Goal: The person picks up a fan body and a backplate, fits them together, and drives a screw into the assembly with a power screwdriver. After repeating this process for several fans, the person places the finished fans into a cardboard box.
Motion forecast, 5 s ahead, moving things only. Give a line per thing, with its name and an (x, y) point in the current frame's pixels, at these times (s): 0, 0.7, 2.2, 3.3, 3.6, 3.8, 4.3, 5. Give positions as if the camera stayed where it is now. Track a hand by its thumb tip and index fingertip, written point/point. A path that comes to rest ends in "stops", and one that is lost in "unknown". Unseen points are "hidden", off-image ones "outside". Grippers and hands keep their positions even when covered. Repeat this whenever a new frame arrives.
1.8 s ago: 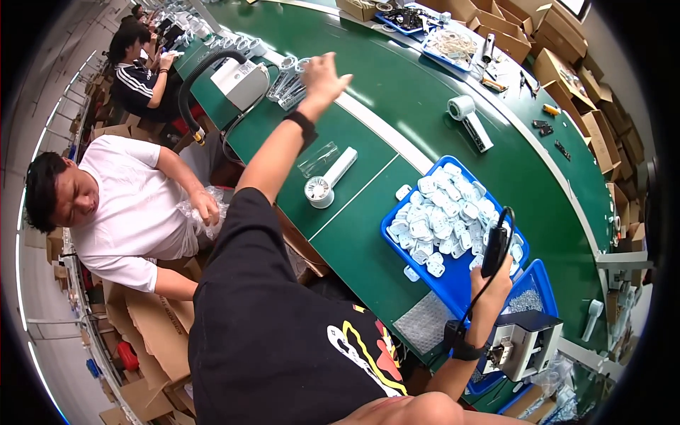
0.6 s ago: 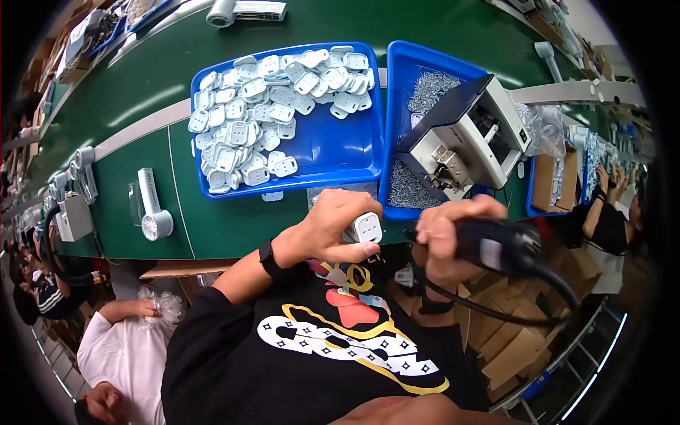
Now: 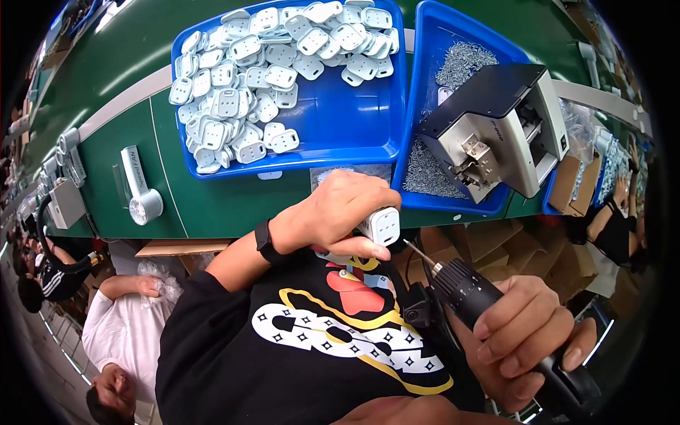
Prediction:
black power screwdriver: (505, 324) (505, 307) (485, 299) (495, 292) (486, 287) (495, 292) (308, 101) (311, 84)
pale blue handheld fan: (372, 218) (375, 222) (346, 196) (346, 198) (341, 197) (339, 196) (282, 61) outside
pale blue backplate: (386, 226) (393, 232) (391, 240) (394, 239) (392, 242) (390, 237) hidden hidden
left hand: (391, 259)/(395, 209) (397, 264)/(400, 212) (391, 222)/(393, 222) (392, 218)/(397, 219) (389, 219)/(397, 220) (394, 216)/(395, 220) outside (89, 162)/(75, 164)
right hand: (530, 381)/(575, 339) (535, 397)/(594, 346) (491, 366)/(547, 325) (514, 371)/(573, 321) (507, 350)/(559, 303) (513, 342)/(562, 297) (312, 142)/(328, 105) (308, 121)/(313, 80)

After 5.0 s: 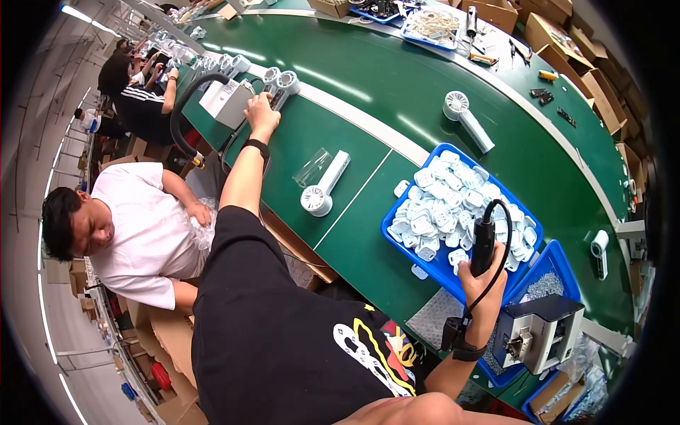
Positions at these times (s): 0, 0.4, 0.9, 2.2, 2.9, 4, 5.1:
black power screwdriver: (482, 246) (497, 306) (487, 357) (512, 390) (514, 404) (537, 351) (495, 298)
pale blue handheld fan: (282, 91) (373, 188) (449, 316) (444, 317) (444, 316) (409, 192) (474, 122)
pale blue handheld fan: (269, 82) (269, 82) (269, 82) (269, 82) (269, 82) (269, 82) (275, 100)
pale blue backplate: (458, 258) (461, 304) (460, 346) (463, 353) (467, 350) hidden hidden
left hand: (278, 108)/(267, 94) (338, 160)/(361, 130) (459, 354)/(467, 344) (471, 345)/(466, 346) (475, 339)/(471, 343) (484, 254)/(467, 244) (275, 106)/(263, 91)
right hand: (465, 263)/(484, 245) (467, 305)/(496, 278) (462, 349)/(495, 338) (510, 411)/(533, 403) (533, 414)/(549, 409) (514, 329)/(536, 320) (472, 291)/(493, 276)

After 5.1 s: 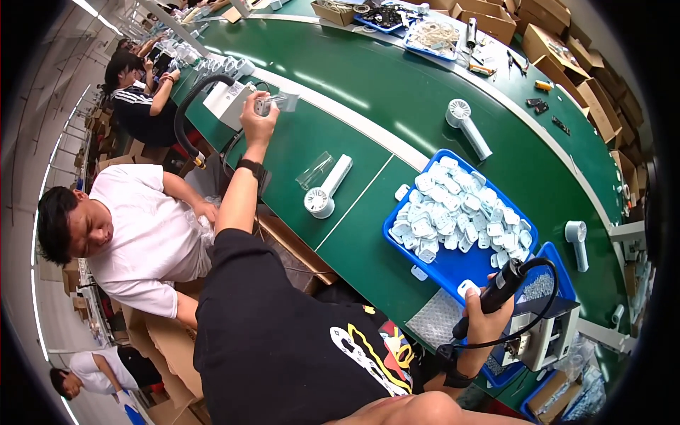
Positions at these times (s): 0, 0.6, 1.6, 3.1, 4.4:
black power screwdriver: (494, 295) (493, 358) (545, 374) (544, 378) (502, 408)
pale blue handheld fan: (276, 103) (465, 317) (461, 316) stops
pale blue backplate: (469, 290) (463, 335) (458, 345) (463, 347) (464, 348)
left hand: (276, 108)/(265, 93) (456, 343)/(476, 300) (458, 340)/(465, 332) (463, 344)/(475, 336) (462, 343)/(479, 335)
right hand: (471, 289)/(491, 274) (467, 337)/(491, 331) (555, 364)/(562, 362) (550, 366)/(558, 360) (507, 421)/(534, 404)

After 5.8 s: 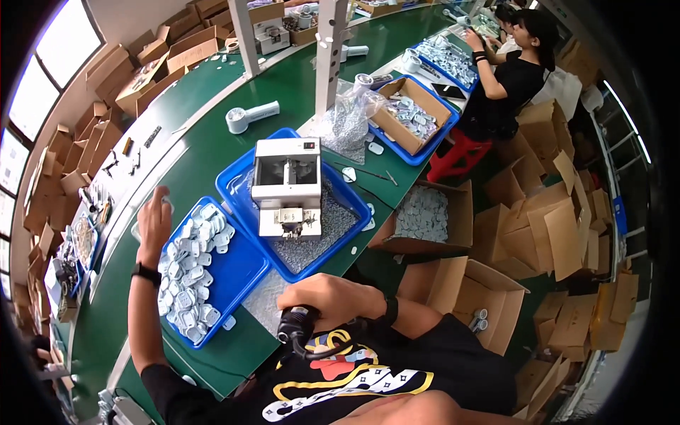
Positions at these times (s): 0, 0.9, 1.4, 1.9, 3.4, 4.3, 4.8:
black power screwdriver: (296, 325) (263, 269) (251, 254) (255, 249) stops
pale blue handheld fan: (149, 221) (238, 101) stops
open fan body: hidden hidden (480, 319) (480, 319) (487, 268) (204, 354) (209, 367)
open fan body: hidden hidden (482, 328) (482, 328) (494, 274) (183, 353) (182, 361)
left hand: (166, 204)/(166, 195) (215, 273)/(213, 246) (257, 271)/(244, 245) (352, 306)/(365, 300) (360, 320)/(366, 309) (198, 372)/(188, 373) (198, 382)/(175, 383)
right hand: (296, 325)/(286, 305) (253, 261)/(256, 259) (434, 272)/(436, 267) (447, 332)/(460, 333) (475, 276)/(486, 268) (216, 378)/(204, 360) (223, 380)/(202, 366)

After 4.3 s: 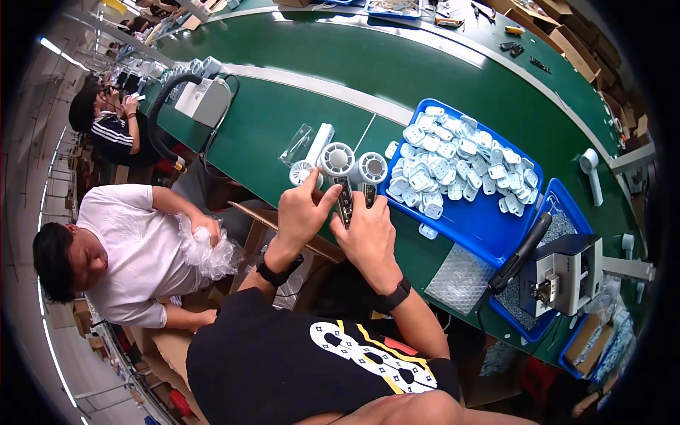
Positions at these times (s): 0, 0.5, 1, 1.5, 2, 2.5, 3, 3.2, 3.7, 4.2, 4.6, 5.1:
white handheld fan: (311, 156) (306, 153) (253, 115) hidden hidden hidden hidden hidden hidden hidden hidden hidden
open fan body: (340, 178) (328, 186) (341, 184) stops
open fan body: (371, 181) (357, 181) (383, 202) stops
large cardboard sheet: (418, 416) (418, 416) (418, 416) (418, 416) (411, 389) (420, 403) outside outside outside outside stops
small cardboard sheet: hidden hidden hidden hidden hidden hidden outside (424, 419) (417, 404) (411, 391) (401, 395) outside
left hand: (336, 194)/(321, 176) (311, 187)/(297, 160) (255, 132)/(239, 114) (468, 316)/(486, 316) (455, 332)/(461, 338) (452, 332)/(455, 339) (446, 340)/(448, 346) (449, 342)/(450, 346) (453, 338)/(455, 341) stops
right hand: (338, 219)/(355, 199) (336, 227)/(348, 199) (458, 299)/(470, 296) (400, 409)/(402, 413) (397, 381)/(379, 386) (411, 395)/(403, 396) outside outside outside (416, 388)/(409, 385) (408, 385)/(398, 387) outside

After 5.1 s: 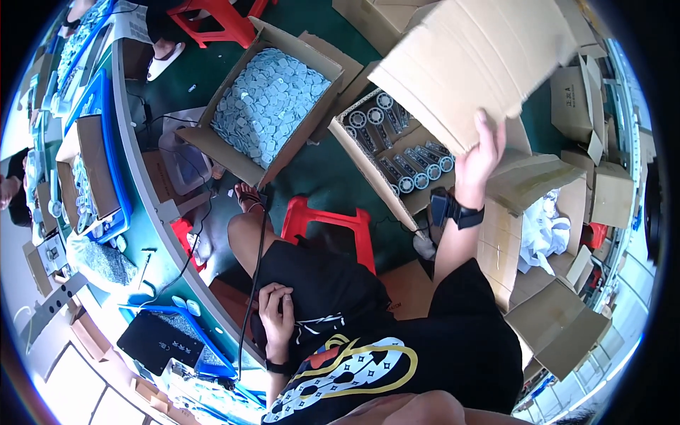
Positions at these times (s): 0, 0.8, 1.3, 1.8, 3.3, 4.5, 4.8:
open fan body: hidden hidden hidden outside (302, 420) stops
open fan body: hidden hidden hidden outside (288, 414) outside outside
bunch of three open fan bodies: (368, 127) (362, 130) (379, 126) (418, 124) (286, 420) (291, 424) (291, 424)
small cardboard sheet: (473, 64) (363, 71) (363, 71) hidden hidden hidden hidden
left hand: (286, 297)/(289, 291) (280, 296)/(282, 294) (289, 294)/(291, 288) (288, 322)/(286, 315) (292, 400)/(297, 411) outside (262, 419)/outside
right hand: (481, 115)/(490, 98) (362, 159)/(360, 139) (368, 149)/(366, 138) (417, 138)/(423, 122) (282, 412)/(284, 417) outside outside/(245, 419)

